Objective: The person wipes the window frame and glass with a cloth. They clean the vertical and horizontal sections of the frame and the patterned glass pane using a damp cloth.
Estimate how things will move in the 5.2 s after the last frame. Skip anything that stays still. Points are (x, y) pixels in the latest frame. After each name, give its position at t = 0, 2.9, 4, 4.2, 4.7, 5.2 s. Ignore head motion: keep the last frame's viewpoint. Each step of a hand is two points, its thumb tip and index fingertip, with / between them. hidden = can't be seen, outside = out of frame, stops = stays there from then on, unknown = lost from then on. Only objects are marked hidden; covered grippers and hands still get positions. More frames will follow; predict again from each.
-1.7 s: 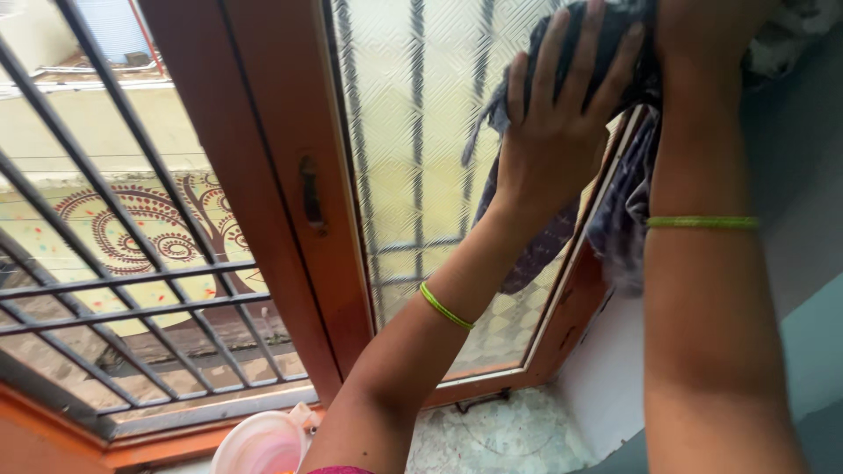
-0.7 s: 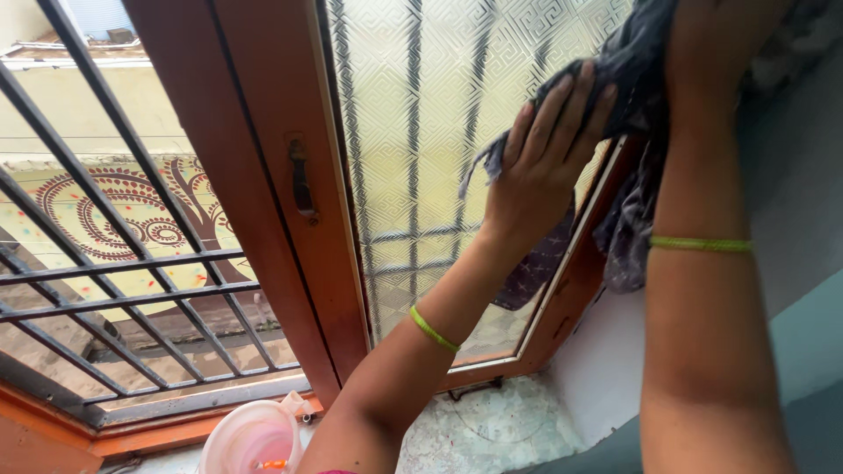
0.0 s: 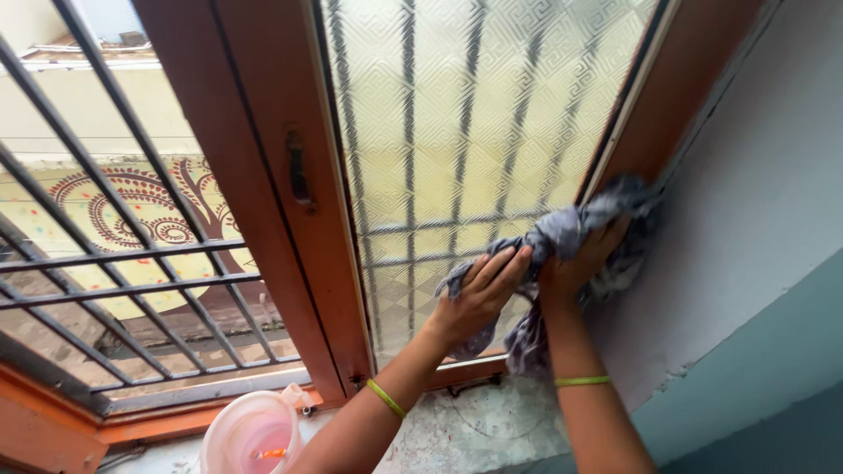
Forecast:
grey-purple patterned cloth: (556, 244) (315, 136) (349, 187) (362, 211) (383, 337) (430, 257)
left hand: (504, 280)/(525, 254) (291, 171)/(257, 97) (328, 259)/(319, 226) (349, 290)/(334, 262) (366, 377)/(360, 357) (404, 303)/(401, 273)
right hand: (674, 116)/(708, 88) (356, 20)/outside (330, 171)/(347, 130) (327, 201)/(349, 166) (356, 323)/(370, 297) (420, 250)/(436, 221)

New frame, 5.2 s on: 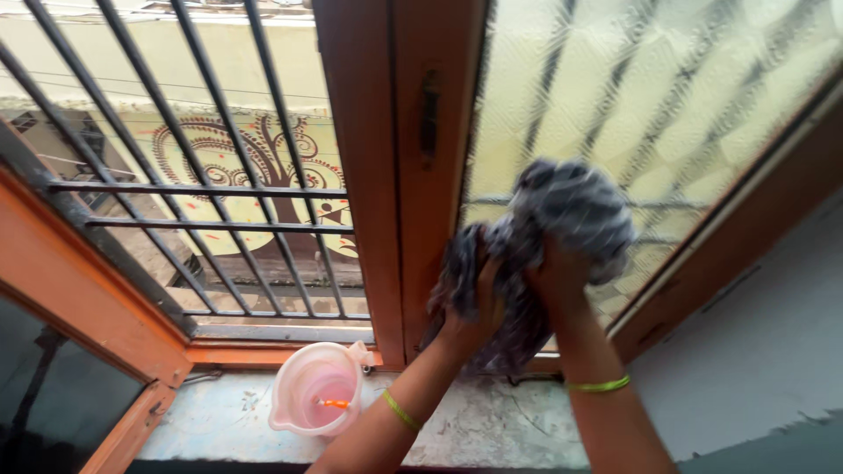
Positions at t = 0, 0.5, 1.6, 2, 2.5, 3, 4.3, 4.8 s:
grey-purple patterned cloth: (527, 244) (680, 178) (614, 318) (572, 356) (548, 362) (537, 238) (544, 197) (487, 288)
left hand: (491, 287)/(496, 255) (651, 212)/(667, 166) (590, 327)/(614, 311) (548, 371)/(568, 355) (503, 352)/(510, 328) (521, 310)/(518, 273) (510, 280)/(512, 248) (479, 339)/(477, 313)
right hand: (516, 235)/(537, 207) (685, 165)/(736, 133) (618, 317)/(653, 303) (587, 367)/(609, 350) (617, 337)/(609, 307) (541, 218)/(579, 196) (523, 198)/(546, 164) (463, 299)/(459, 279)

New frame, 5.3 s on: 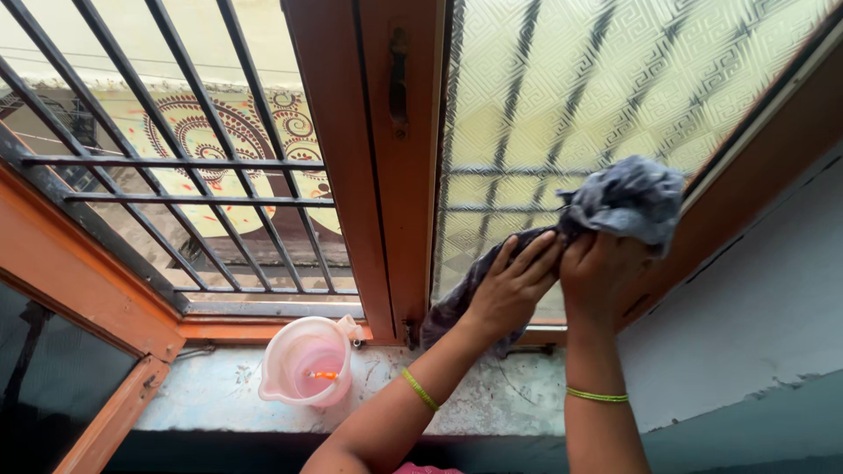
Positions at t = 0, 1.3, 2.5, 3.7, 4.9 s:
grey-purple patterned cloth: (573, 230) (497, 236) (461, 358) (435, 311) (448, 323)
left hand: (539, 280)/(558, 262) (449, 294)/(459, 282) (431, 362)/(427, 341) (430, 309)/(414, 275) (432, 352)/(436, 329)
right hand: (588, 224)/(602, 199) (496, 234)/(516, 207) (478, 329)/(479, 305) (476, 249)/(474, 242) (424, 302)/(435, 287)

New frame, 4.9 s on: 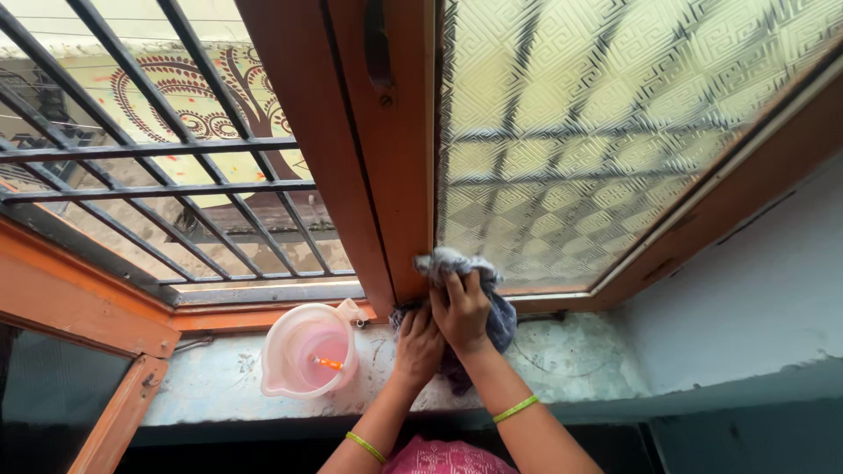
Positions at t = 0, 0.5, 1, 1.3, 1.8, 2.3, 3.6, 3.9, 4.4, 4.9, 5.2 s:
grey-purple patterned cloth: (461, 305) (437, 330) (433, 333) (437, 334) (441, 340) (493, 338) (503, 325) (519, 318) (574, 313) (806, 97) (812, 90)
left hand: (444, 335)/(447, 311) (424, 352)/(431, 337) (408, 334)/(408, 310) (425, 330)/(425, 312) (444, 352)/(445, 325) (473, 349)/(486, 325) (539, 319)/(547, 310) (555, 331)/(568, 312) (561, 324)/(571, 315) (815, 81)/outside (762, 138)/(830, 83)
right hand: (436, 285)/(448, 269) (441, 318)/(444, 304) (437, 312)/(445, 299) (436, 321)/(442, 307) (451, 323)/(454, 313) (543, 314)/(549, 307) (569, 309)/(579, 307) (590, 304)/(598, 300) (656, 285)/(668, 278) outside outside

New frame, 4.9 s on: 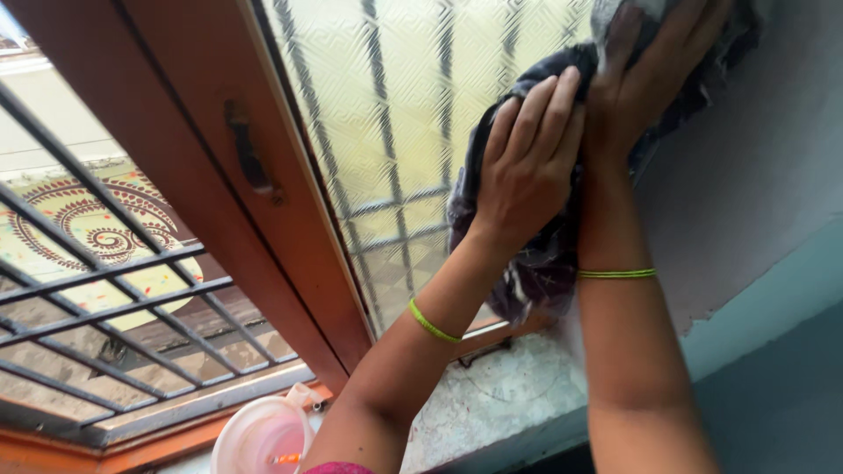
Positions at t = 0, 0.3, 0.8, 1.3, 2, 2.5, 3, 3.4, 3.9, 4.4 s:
grey-purple patterned cloth: (573, 138) (580, 130) (551, 210) (525, 282) (502, 309) (486, 338) (487, 328) (476, 338) stops
left hand: (565, 131)/(578, 92) (555, 174)/(576, 130) (530, 250)/(548, 221) (513, 308)/(529, 286) (499, 331)/(512, 311) (496, 354)/(504, 340) (491, 343)/(502, 328) (498, 348)/(504, 340) (502, 344)/(506, 340) (509, 343)/(514, 333)
right hand: (633, 21)/outside (626, 47)/(690, 22) (585, 170)/(634, 160) (558, 251)/(595, 243) (534, 283)/(557, 274) (534, 326)/(549, 317) (520, 316)/(546, 301) (512, 319)/(526, 314) (529, 337)/(539, 321) (529, 321)/(549, 301)

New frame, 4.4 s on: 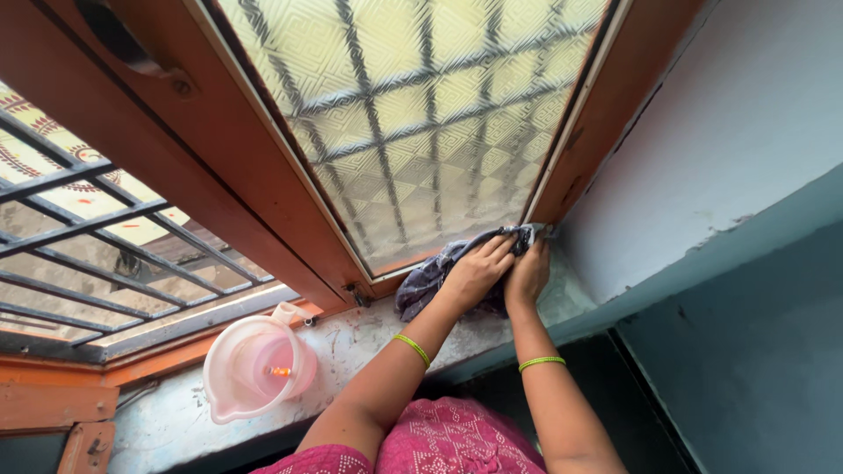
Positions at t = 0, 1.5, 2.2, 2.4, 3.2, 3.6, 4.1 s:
grey-purple patterned cloth: (468, 270) (420, 319) (431, 315) (407, 321) (367, 334) (424, 315) (411, 309)
left hand: (501, 269)/(506, 258) (412, 327)/(419, 308) (457, 325)/(465, 309) (424, 328)/(428, 315) (372, 349)/(376, 327) (419, 309)/(423, 291) (385, 304)/(374, 295)
right hand: (523, 246)/(544, 225) (453, 282)/(462, 278) (489, 282)/(500, 271) (444, 283)/(453, 274) (387, 308)/(372, 287) (463, 271)/(461, 256) (445, 282)/(449, 259)

